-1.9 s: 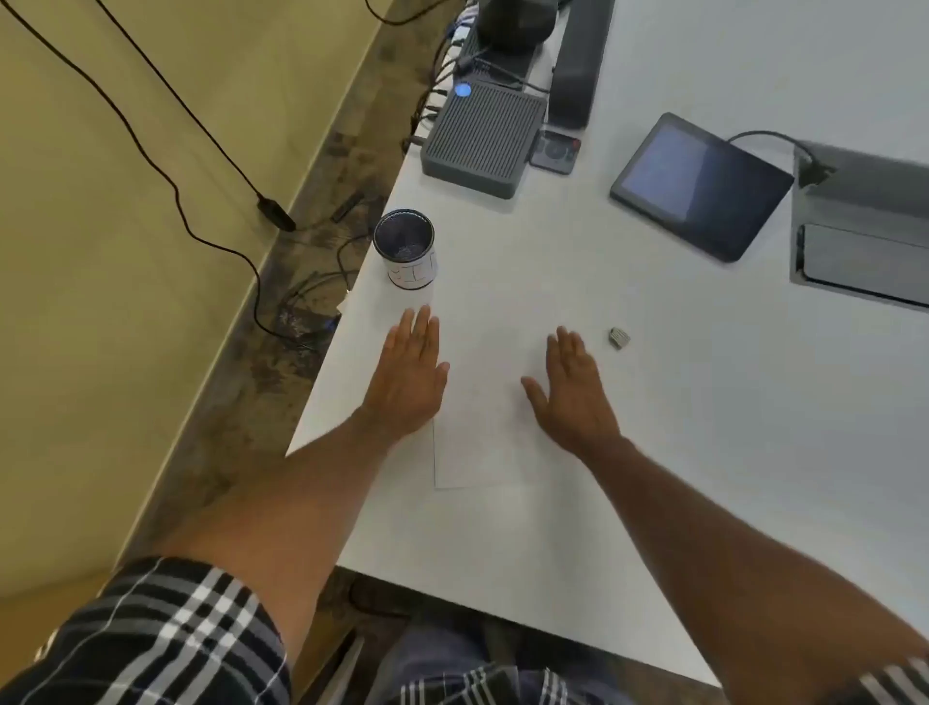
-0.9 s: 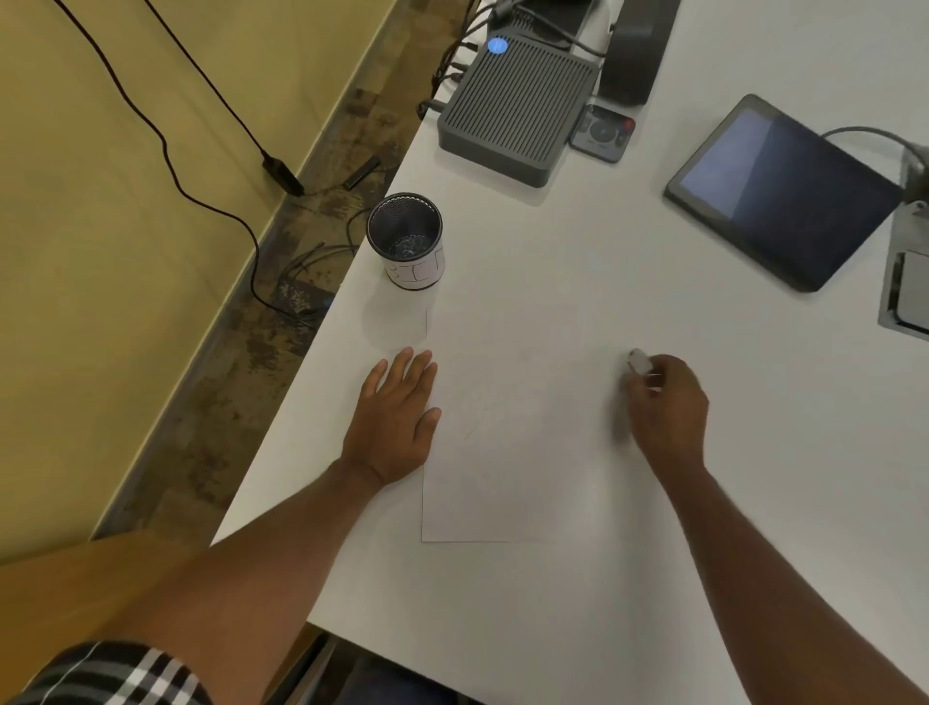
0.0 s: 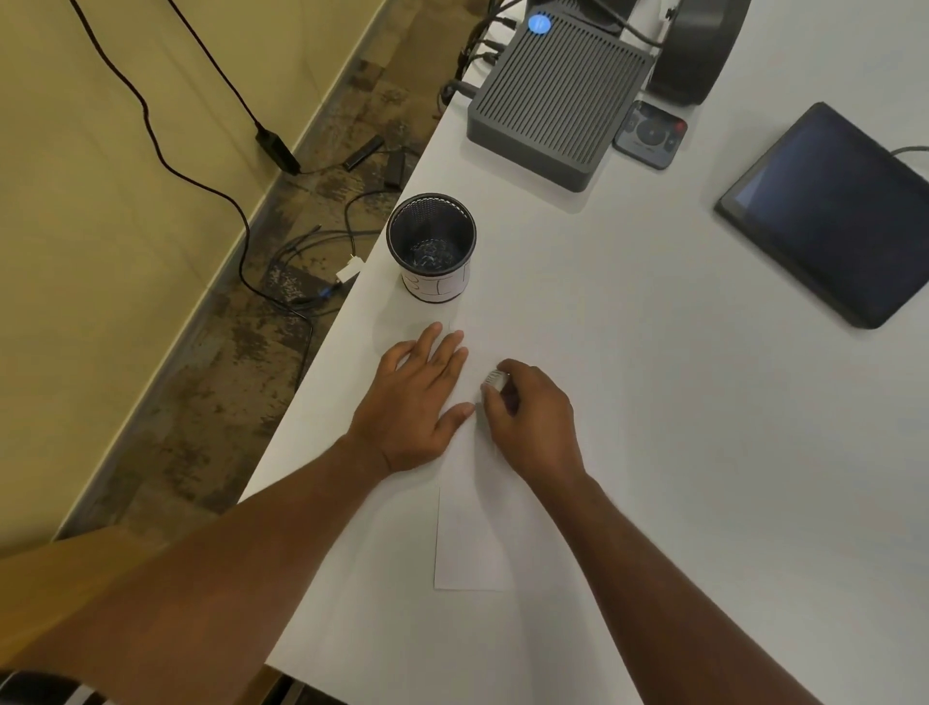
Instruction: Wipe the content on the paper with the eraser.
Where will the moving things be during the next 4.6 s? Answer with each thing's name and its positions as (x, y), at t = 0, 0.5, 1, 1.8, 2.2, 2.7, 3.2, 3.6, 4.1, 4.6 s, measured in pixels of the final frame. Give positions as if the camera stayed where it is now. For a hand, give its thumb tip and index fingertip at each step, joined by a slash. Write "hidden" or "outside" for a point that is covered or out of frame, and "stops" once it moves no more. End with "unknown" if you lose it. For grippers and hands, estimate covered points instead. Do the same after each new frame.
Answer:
small gray-white eraser: (495, 381) (473, 388) (533, 341) (472, 391) (505, 361) (513, 356) (568, 354) (575, 350) (550, 361) (502, 384)
left hand: (469, 403)/(458, 346) (467, 406)/(455, 344) (470, 404)/(455, 343) (466, 407)/(455, 346) (468, 408)/(455, 346) (471, 409)/(455, 347) (470, 409)/(454, 348) (471, 409)/(454, 348) (480, 418)/(464, 350) (484, 433)/(461, 337)
right hand: (492, 382)/(496, 368) (481, 393)/(486, 400) (520, 356)/(522, 369) (497, 388)/(501, 399) (529, 363)/(530, 376) (515, 373)/(518, 383) (573, 363)/(574, 378) (564, 364)/(565, 379) (555, 368)/(543, 362) (526, 373)/(529, 395)

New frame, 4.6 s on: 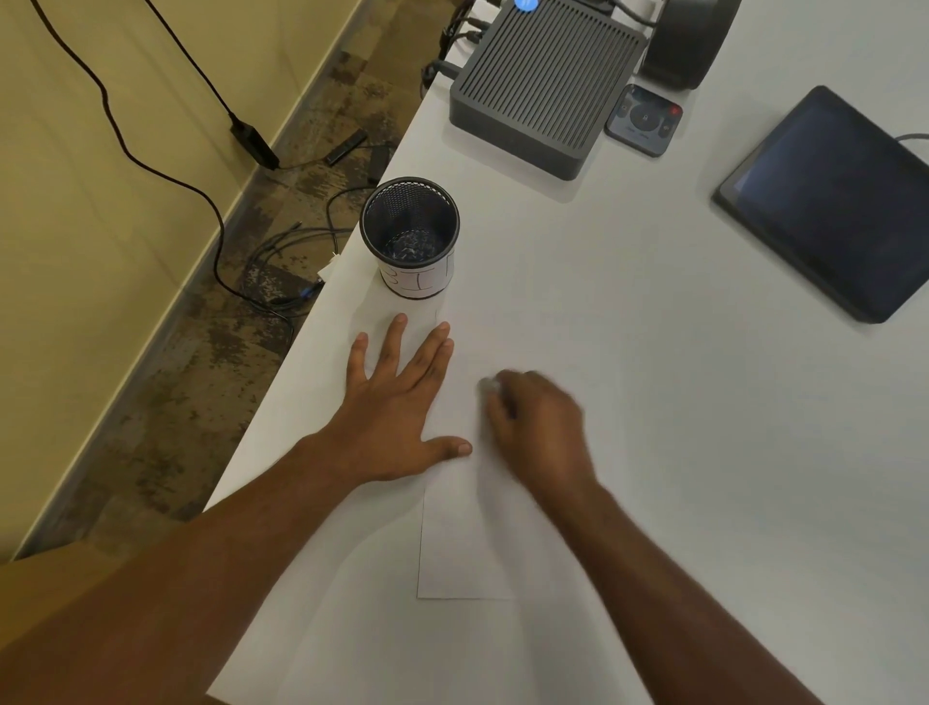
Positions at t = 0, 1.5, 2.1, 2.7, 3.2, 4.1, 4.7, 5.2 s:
small gray-white eraser: (489, 385) (488, 374) (558, 344) (544, 375) (533, 374) (477, 422) (570, 354) (516, 394)
left hand: (470, 439)/(444, 336) (473, 438)/(443, 332) (472, 439)/(442, 334) (468, 457)/(460, 357) (469, 471)/(455, 349) stops
right hand: (515, 373)/(519, 397) (496, 376)/(504, 402) (570, 342)/(572, 369) (551, 371)/(550, 385) (528, 380)/(535, 411) (484, 424)/(497, 450) (584, 351)/(588, 384) (533, 395)/(542, 420)

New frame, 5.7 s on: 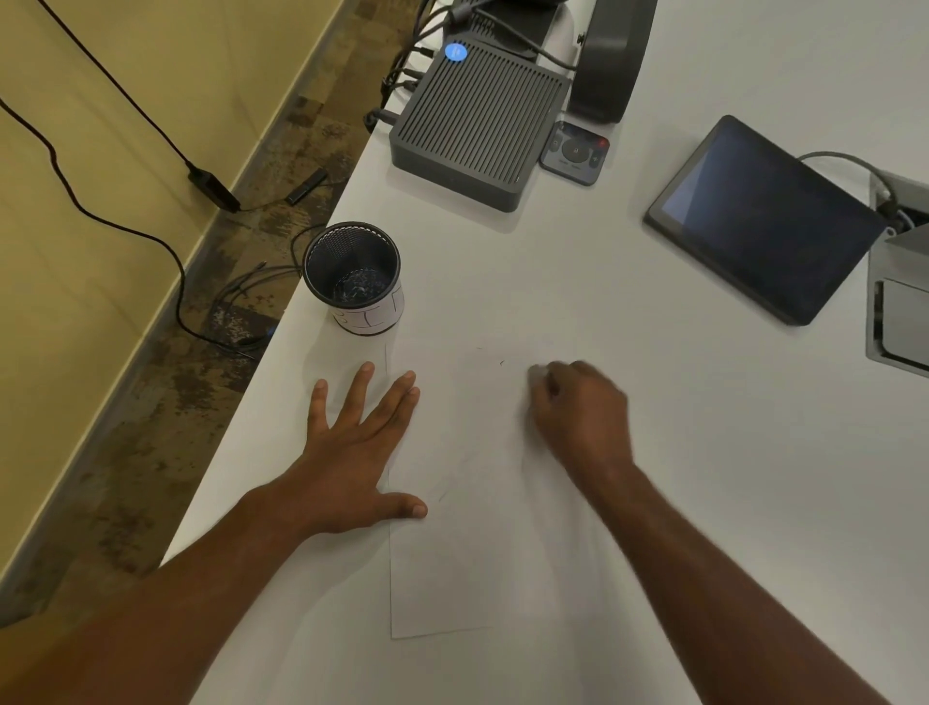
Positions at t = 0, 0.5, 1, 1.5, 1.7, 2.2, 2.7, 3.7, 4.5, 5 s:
small gray-white eraser: (537, 374) (487, 377) (508, 428) (462, 444) (525, 399) (448, 443) (528, 401) (452, 459) (530, 361) (463, 390)
right hand: (544, 371)/(552, 402) (491, 380)/(504, 406) (508, 429)/(512, 441) (489, 430)/(497, 455) (515, 410)/(521, 439) (464, 456)/(472, 470) (532, 406)/(539, 432) (481, 448)/(491, 466) (531, 371)/(537, 392) (479, 398)/(488, 413)

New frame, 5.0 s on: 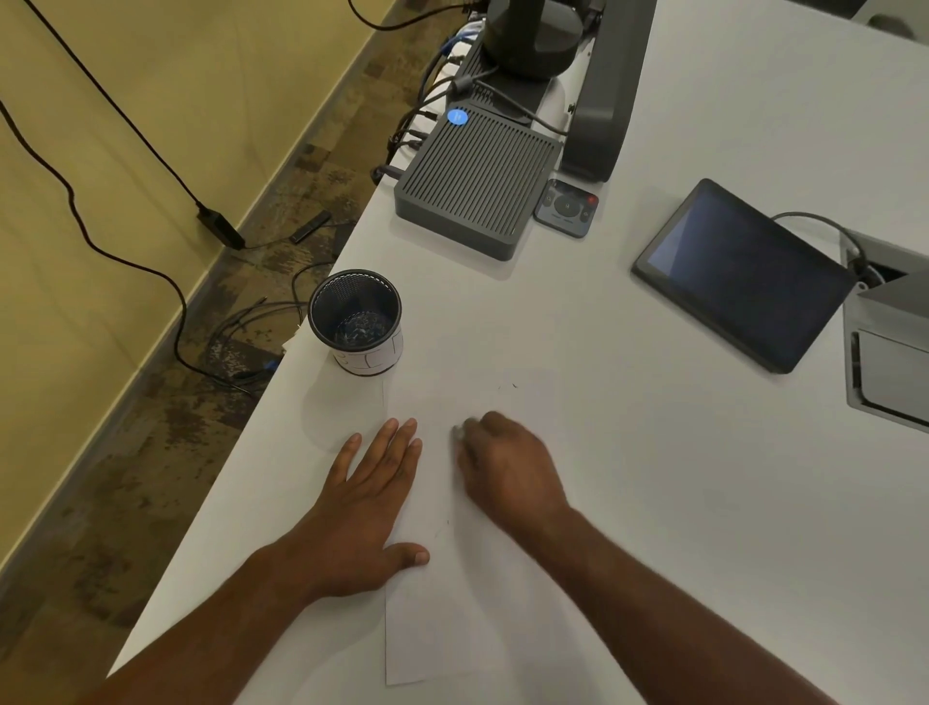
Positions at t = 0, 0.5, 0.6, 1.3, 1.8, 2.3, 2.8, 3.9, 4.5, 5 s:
small gray-white eraser: (459, 432) (501, 385) (517, 396) (526, 432) (499, 451) (417, 507) (516, 437) (546, 432) (539, 428) (490, 469)
white sheet of paper: (476, 517) (477, 516) (478, 515) (488, 478) stops
left hand: (433, 544)/(417, 435) (433, 545)/(416, 437) (431, 546)/(415, 437) (427, 520)/(425, 436) (434, 535)/(420, 432) (437, 534)/(422, 433) (435, 535)/(421, 432) stops
right hand: (474, 441)/(483, 456) (510, 388)/(519, 416) (527, 392)/(538, 426) (525, 431)/(520, 438) (503, 452)/(508, 478) (445, 502)/(455, 519) (525, 437)/(528, 465) (539, 439)/(547, 468) (542, 432)/(550, 465) (501, 469)/(514, 497)

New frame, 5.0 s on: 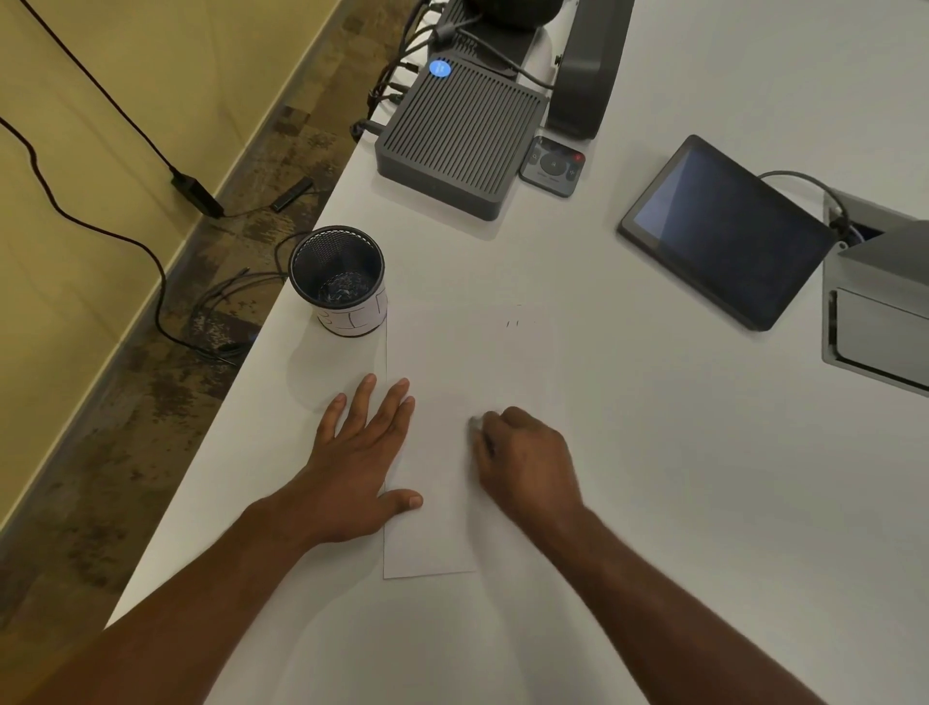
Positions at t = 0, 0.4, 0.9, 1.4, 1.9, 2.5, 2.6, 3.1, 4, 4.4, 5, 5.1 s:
small gray-white eraser: (476, 424) (489, 407) (526, 412) (464, 427) (404, 479) (532, 399) (451, 455) (497, 417) (544, 408) (466, 455) (461, 458) (476, 446)
white sheet of paper: (475, 433) (475, 434) (472, 423) (473, 422) (472, 421) (472, 420) stops
left hand: (421, 494)/(408, 397) (422, 492)/(408, 392) (420, 494)/(413, 403) (426, 505)/(410, 399) (426, 503)/(411, 400) (426, 504)/(410, 398) (425, 505)/(411, 399) (426, 506)/(410, 399) (428, 501)/(420, 417) stops
right hand: (487, 425)/(499, 451) (494, 410)/(508, 441) (524, 411)/(525, 434) (471, 430)/(477, 452) (436, 467)/(447, 487) (526, 405)/(532, 436) (459, 461)/(466, 482) (512, 413)/(520, 442) (541, 411)/(534, 426) (478, 452)/(483, 472) (474, 458)/(484, 479) (500, 435)/(509, 456)

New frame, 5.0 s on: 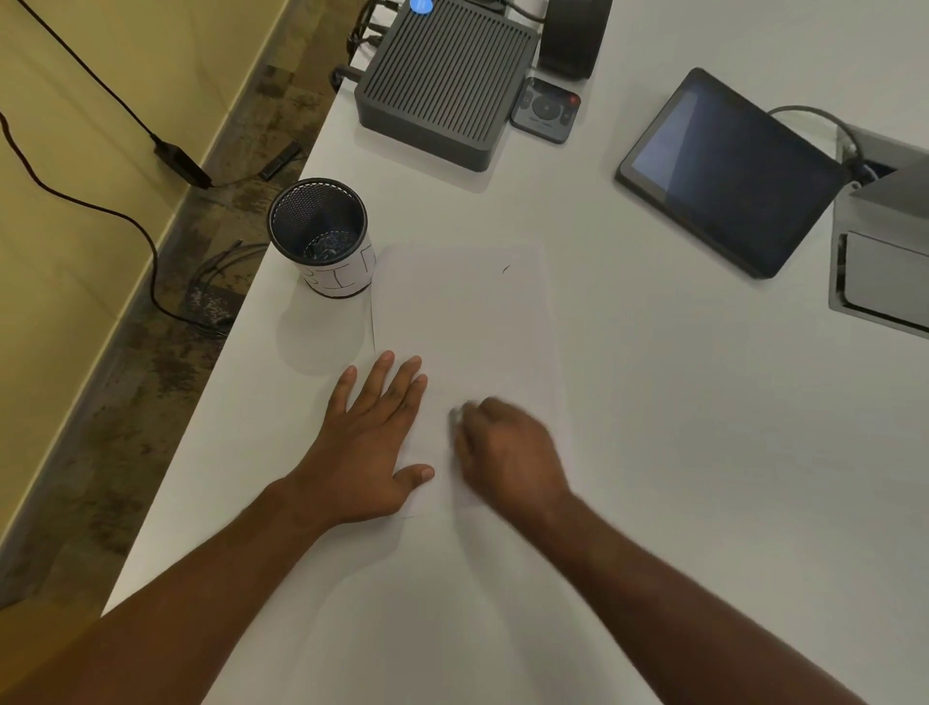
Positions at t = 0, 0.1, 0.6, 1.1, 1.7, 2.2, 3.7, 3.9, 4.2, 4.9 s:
small gray-white eraser: (456, 416) (471, 404) (514, 360) (471, 424) (539, 361) (454, 443) (499, 436) (500, 432) (557, 406) (534, 420)
right hand: (469, 416)/(479, 436) (495, 392)/(504, 413) (526, 357)/(533, 385) (486, 424)/(496, 444) (527, 373)/(535, 403) (464, 445)/(476, 466) (521, 425)/(531, 456) (493, 443)/(502, 473) (569, 405)/(575, 441) (530, 425)/(536, 454)

